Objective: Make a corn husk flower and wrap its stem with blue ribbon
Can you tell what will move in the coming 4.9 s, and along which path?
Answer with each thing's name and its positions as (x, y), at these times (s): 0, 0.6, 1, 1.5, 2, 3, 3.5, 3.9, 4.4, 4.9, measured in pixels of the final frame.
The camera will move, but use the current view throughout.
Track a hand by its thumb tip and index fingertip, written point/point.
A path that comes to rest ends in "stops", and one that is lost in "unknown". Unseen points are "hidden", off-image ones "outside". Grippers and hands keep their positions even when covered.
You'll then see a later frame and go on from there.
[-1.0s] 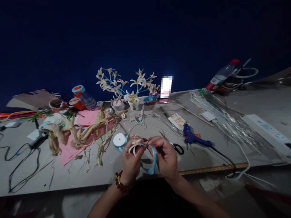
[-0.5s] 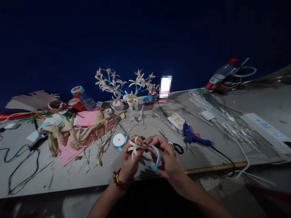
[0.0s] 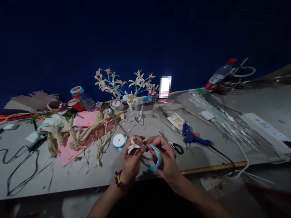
corn husk flower: (135, 147) (134, 147) (135, 147) (133, 152) (132, 148) (129, 143) (119, 134) (119, 134) (133, 143) (135, 147)
light blue ribbon strip: (157, 156) (153, 157) (155, 157) (153, 157) (151, 155) (153, 156) (146, 145) (144, 142) (137, 157) (143, 178)
right hand: (149, 147)/(154, 148) (149, 146)/(152, 148) (150, 147)/(153, 149) (147, 147)/(151, 150) (149, 145)/(150, 147) (163, 153)/(159, 155) (162, 141)/(159, 149) (160, 141)/(157, 137) (138, 157)/(141, 153) (140, 160)/(144, 158)

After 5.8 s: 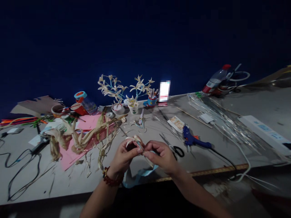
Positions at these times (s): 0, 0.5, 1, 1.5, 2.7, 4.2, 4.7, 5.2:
corn husk flower: (137, 144) (135, 144) (137, 141) (135, 143) (125, 149) (129, 146) stops
light blue ribbon strip: (143, 173) (143, 178) (140, 170) (141, 171) (139, 163) (138, 162) (139, 161) (140, 160)
blue hot glue gun: (192, 139) (192, 139) (192, 139) (192, 139) (191, 135) (211, 130) (177, 169) (175, 168)
left hand: (143, 149)/(139, 150) (141, 153)/(140, 154) (142, 151)/(140, 149) (141, 151)/(141, 151) (135, 147)/(136, 150) (138, 146)/(139, 148) stops
right hand: (143, 153)/(147, 157) (143, 156)/(144, 157) (143, 152)/(145, 155) (145, 152)/(146, 154) (191, 145)/(188, 139) (204, 134)/(198, 137) (169, 172)/(169, 160) (169, 171)/(167, 163)

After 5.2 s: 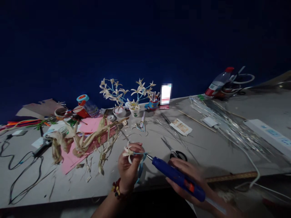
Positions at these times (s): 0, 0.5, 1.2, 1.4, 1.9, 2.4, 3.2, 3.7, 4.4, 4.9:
corn husk flower: (130, 153) (130, 153) (130, 152) (129, 152) (129, 152) (128, 152) (126, 151) (128, 150) (129, 142) (129, 148)
light blue ribbon strip: (141, 166) (141, 166) (140, 167) (140, 167) (140, 167) (139, 168) (138, 167) (139, 162) (142, 158) (142, 162)
blue hot glue gun: (177, 177) (177, 177) (177, 176) (176, 177) (176, 177) (176, 177) (177, 175) (193, 140) (196, 144) (196, 144)
left hand: (139, 153)/(140, 155) (138, 153)/(140, 155) (138, 153)/(140, 154) (138, 152)/(140, 154) (138, 153)/(139, 155) (137, 153)/(138, 154) (136, 152)/(136, 152) (137, 151)/(138, 151) (139, 145)/(138, 144) (138, 151)/(137, 149)
right hand: (171, 179)/(169, 171) (170, 177)/(172, 177) (169, 176)/(169, 172) (169, 176)/(170, 175) (166, 175)/(171, 177) (167, 176)/(168, 173) (169, 174)/(171, 172) (201, 146)/(194, 139) (154, 158)/(148, 159) (149, 161)/(143, 163)

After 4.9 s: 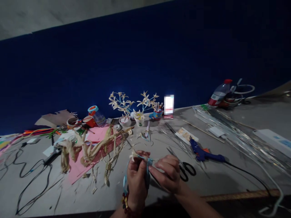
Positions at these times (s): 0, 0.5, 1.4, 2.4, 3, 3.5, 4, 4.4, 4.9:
corn husk flower: (135, 156) (135, 160) (140, 169) (140, 167) (137, 155) (135, 157) (134, 159) (135, 159) (135, 161)
light blue ribbon strip: (148, 170) (155, 176) (164, 174) (163, 169) (149, 166) (148, 167) (149, 174) (150, 171) (153, 171)
left hand: (144, 159)/(143, 157) (144, 162)/(145, 162) (149, 170)/(152, 173) (151, 170)/(152, 172) (146, 160)/(143, 160) (145, 159)/(141, 157) (142, 160)/(140, 158) (144, 160)/(142, 158) (143, 162)/(142, 159)
right hand: (155, 168)/(150, 170) (158, 171)/(153, 168) (154, 166)/(158, 167) (153, 163)/(151, 165) (152, 173)/(152, 160) (148, 167)/(151, 168) (153, 166)/(153, 166) (154, 168)/(153, 162) (156, 168)/(153, 166)

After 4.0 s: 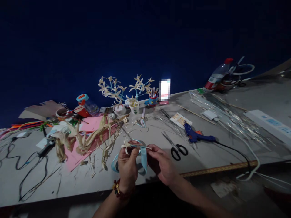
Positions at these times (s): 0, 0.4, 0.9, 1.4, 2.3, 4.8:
corn husk flower: (129, 146) (130, 145) (129, 148) (130, 149) (133, 151) (128, 162)
light blue ribbon strip: (144, 158) (144, 155) (147, 156) (150, 156) (155, 160) (148, 162)
left hand: (137, 146)/(135, 144) (139, 146)/(136, 144) (138, 148)/(137, 145) (139, 150)/(140, 149) (142, 151)/(143, 154) unknown
right hand: (148, 151)/(147, 151) (149, 153)/(147, 147) (150, 152)/(147, 151) (150, 148)/(150, 150) (148, 150)/(151, 150) (155, 162)/(150, 162)

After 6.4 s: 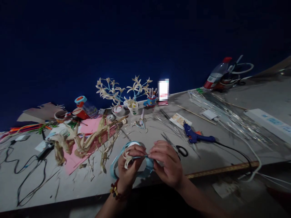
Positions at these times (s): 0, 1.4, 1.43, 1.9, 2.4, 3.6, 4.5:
corn husk flower: (129, 159) (130, 151) (130, 151) (126, 150) stops
light blue ribbon strip: (149, 165) (146, 159) (146, 159) (142, 160) (143, 158) stops
blue hot glue gun: (194, 136) (195, 130) (195, 129) (212, 122) (180, 175) (173, 173) (175, 173)
left hand: (142, 157)/(143, 157) (141, 151)/(140, 150) (141, 151)/(140, 150) (138, 149)/(137, 148) stops
right hand: (155, 160)/(148, 158) (202, 136)/(193, 129) (202, 135)/(193, 129) (205, 126)/(203, 129) (176, 178)/(174, 162) (171, 174)/(168, 160) (173, 176)/(170, 159)

